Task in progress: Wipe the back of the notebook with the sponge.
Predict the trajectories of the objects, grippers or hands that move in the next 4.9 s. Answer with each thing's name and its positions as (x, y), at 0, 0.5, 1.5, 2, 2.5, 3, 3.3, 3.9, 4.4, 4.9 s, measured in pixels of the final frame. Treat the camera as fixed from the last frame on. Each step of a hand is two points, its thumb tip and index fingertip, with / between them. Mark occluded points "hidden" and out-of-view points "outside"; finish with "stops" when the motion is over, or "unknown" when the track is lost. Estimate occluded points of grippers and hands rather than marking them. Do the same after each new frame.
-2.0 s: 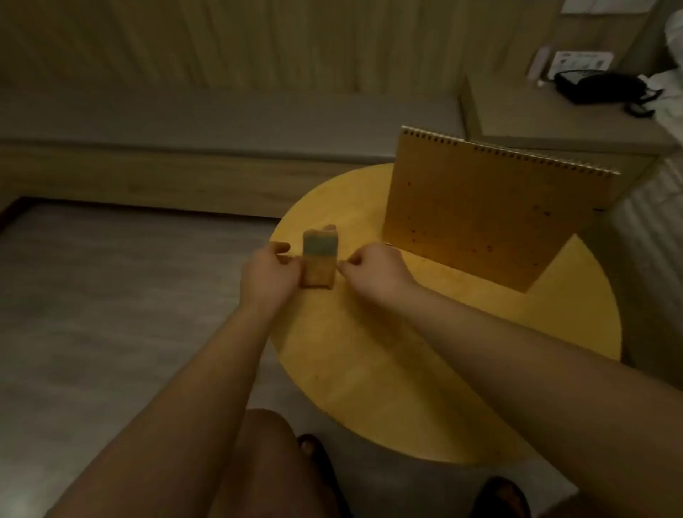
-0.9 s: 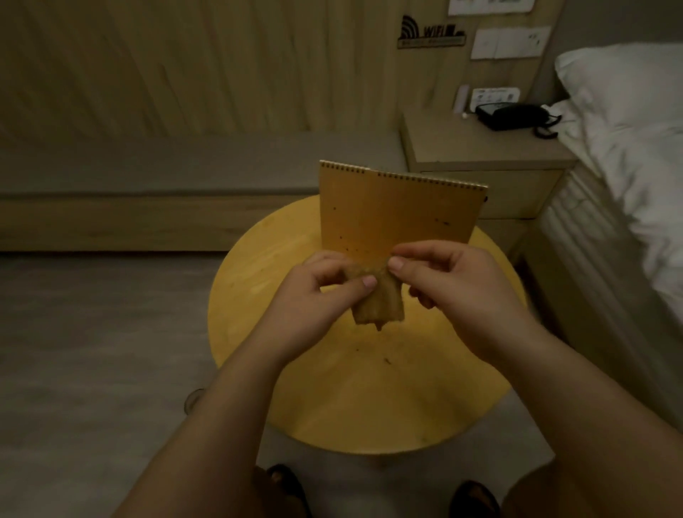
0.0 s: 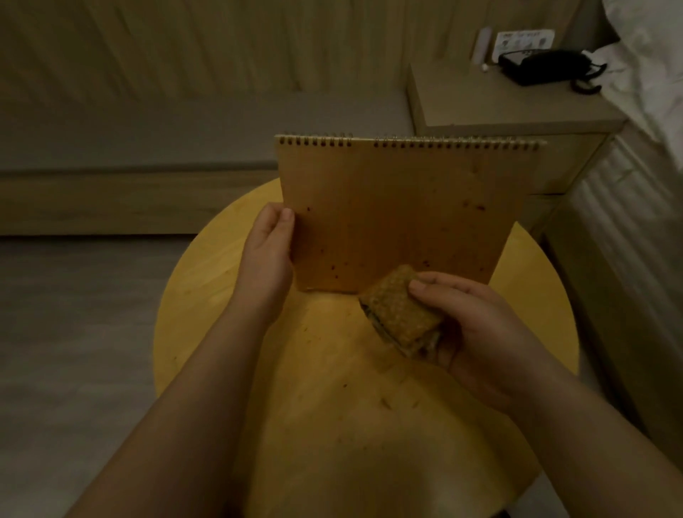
gold spiral-bound notebook: (401, 218) (366, 242) (355, 251) (359, 252) (356, 255) (350, 255) (348, 256) (358, 251) (351, 250) (350, 248)
green and yellow sponge: (401, 312) (530, 205) (437, 220) (274, 219) (318, 217) (440, 220) (394, 229) (247, 237) (427, 252) (383, 272)
left hand: (287, 208)/(306, 219) (245, 232)/(269, 236) (224, 236)/(249, 231) (226, 237)/(248, 243) (225, 237)/(250, 242) (225, 235)/(250, 233) (221, 237)/(246, 236) (234, 239)/(248, 234) (225, 234)/(250, 233) (223, 232)/(246, 228)
right hand: (408, 292)/(390, 283) (508, 211)/(562, 166) (437, 226)/(446, 199) (281, 223)/(281, 208) (326, 224)/(325, 206) (451, 232)/(451, 210) (404, 240)/(404, 219) (252, 245)/(251, 231) (440, 258)/(438, 235) (393, 282)/(389, 260)

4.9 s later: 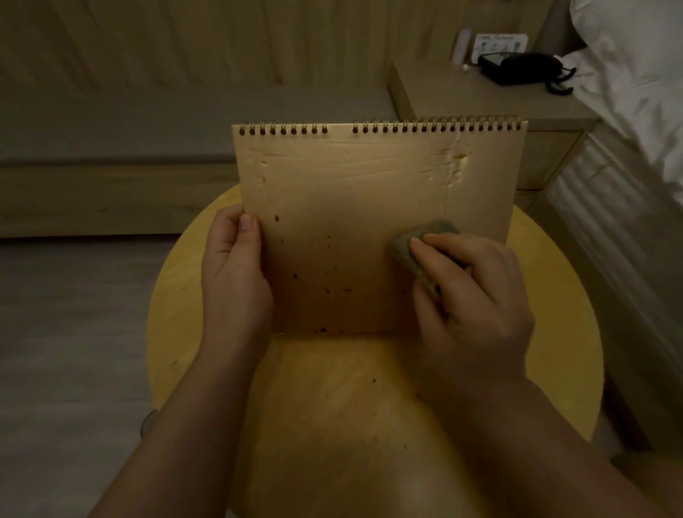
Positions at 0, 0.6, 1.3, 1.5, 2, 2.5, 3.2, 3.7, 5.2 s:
gold spiral-bound notebook: (378, 232) (382, 229) (376, 222) (377, 219) (373, 214) stops
green and yellow sponge: (426, 252) (327, 256) (477, 272) (443, 267) (286, 260) (431, 261) (363, 285) (303, 290) (468, 130)
left hand: (244, 211)/(274, 205) (250, 214)/(278, 199) (248, 198)/(277, 193) (251, 194)/(278, 187) (254, 197)/(280, 195) (253, 190)/(278, 182) (252, 193)/(274, 187) (254, 195)/(280, 190) (249, 188)/(273, 176)
right hand: (435, 263)/(431, 239) (333, 265)/(324, 250) (485, 278)/(481, 253) (450, 276)/(447, 249) (288, 270)/(284, 250) (438, 271)/(437, 243) (366, 297)/(365, 272) (311, 300)/(303, 282) (481, 131)/(477, 106)

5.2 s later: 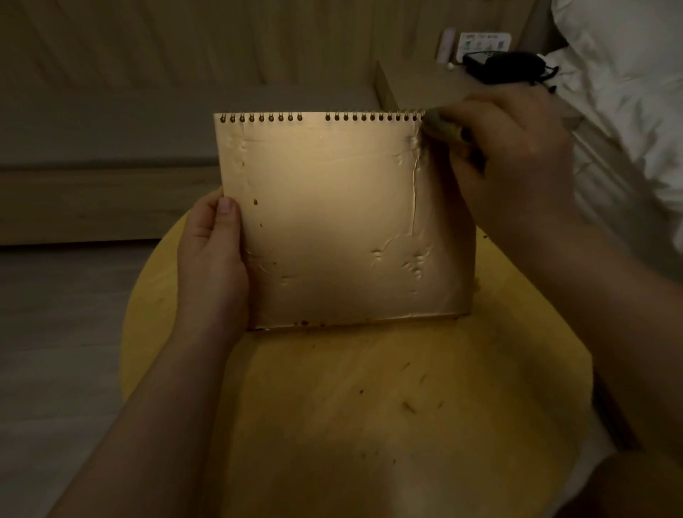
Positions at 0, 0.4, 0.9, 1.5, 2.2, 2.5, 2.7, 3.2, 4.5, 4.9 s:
green and yellow sponge: (450, 131) (436, 281) (433, 256) (412, 216) (395, 244) (393, 123) (377, 154) (367, 334) (349, 340) (337, 307)
right hand: (463, 133)/(459, 107) (450, 290)/(440, 266) (445, 253)/(440, 232) (428, 224)/(413, 198) (409, 239)/(399, 223) (410, 121)/(397, 102) (397, 154)/(382, 136) (378, 338)/(365, 322) (360, 344)/(349, 327) (346, 299)/(336, 282)

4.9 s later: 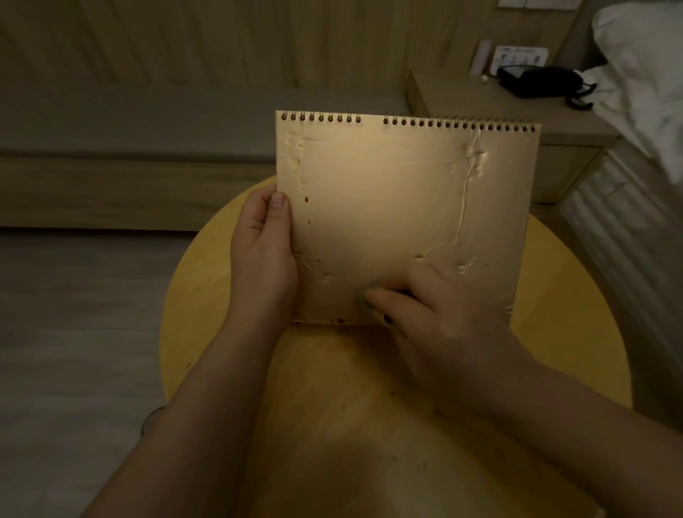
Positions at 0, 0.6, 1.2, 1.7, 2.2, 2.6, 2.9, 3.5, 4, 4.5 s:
green and yellow sponge: (379, 308) (356, 173) (342, 343) (321, 126) (310, 273) (314, 297) (306, 118) (329, 285) (464, 280) (356, 289)
right hand: (390, 300)/(378, 283) (377, 162)/(367, 157) (349, 335)/(342, 324) (350, 117)/(337, 118) (329, 276)/(325, 269) (327, 294)/(325, 291) (331, 115)/(324, 110) (341, 321)/(322, 297) (478, 310)/(464, 274) (366, 320)/(344, 299)

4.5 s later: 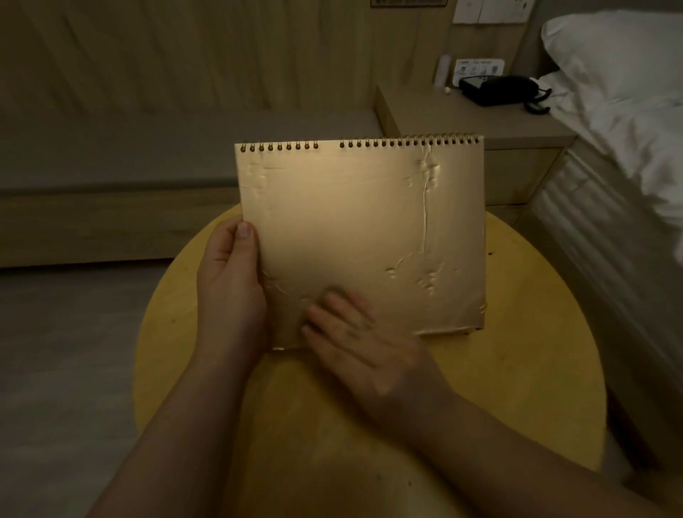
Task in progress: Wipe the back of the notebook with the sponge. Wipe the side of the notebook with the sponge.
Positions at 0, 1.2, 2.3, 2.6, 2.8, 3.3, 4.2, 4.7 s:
gold spiral-bound notebook: (367, 241) (363, 240) (402, 192) (405, 192) (403, 188) (401, 199) hidden hidden
green and yellow sponge: (327, 310) (511, 317) (623, 183) (580, 195) (549, 203) (466, 225) hidden hidden
left hand: (243, 222)/(269, 214) (240, 219)/(270, 214) (241, 216)/(239, 202) (250, 225)/(247, 202) (244, 219)/(244, 198) (252, 228)/(254, 209) unknown
right hand: (339, 341)/(316, 320) (459, 268)/(469, 305) (625, 112)/(579, 135) unknown

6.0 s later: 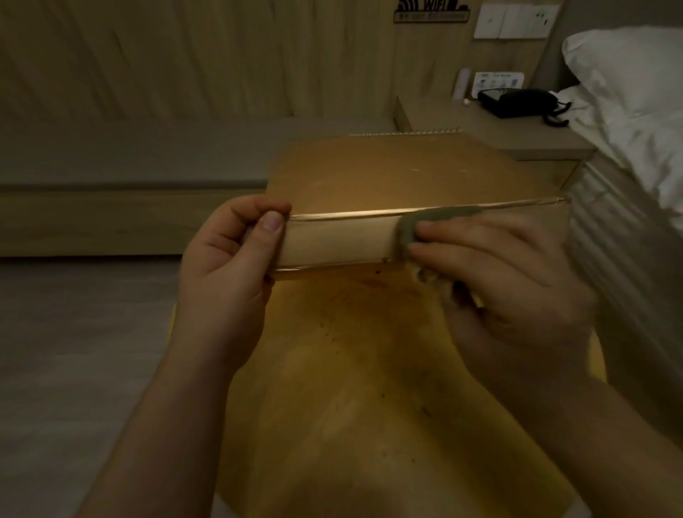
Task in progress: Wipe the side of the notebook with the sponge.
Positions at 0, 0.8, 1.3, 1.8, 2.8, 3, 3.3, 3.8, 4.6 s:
green and yellow sponge: (430, 245) (562, 244) (536, 241) (348, 263) (495, 246) (404, 256) (297, 280) (490, 262) (324, 259)
left hand: (273, 218)/(287, 206) (283, 220)/(292, 203) (292, 224)/(282, 177) (299, 224)/(295, 183) (292, 224)/(285, 182) (292, 224)/(286, 184) (285, 226)/(282, 186) (288, 230)/(276, 188) (288, 235)/(279, 196)
right hand: (440, 256)/(424, 245) (554, 260)/(544, 233) (525, 254)/(520, 233) (352, 267)/(341, 255) (494, 257)/(481, 252) (400, 272)/(395, 261) (297, 287)/(288, 279) (489, 273)/(481, 262) (323, 266)/(314, 250)

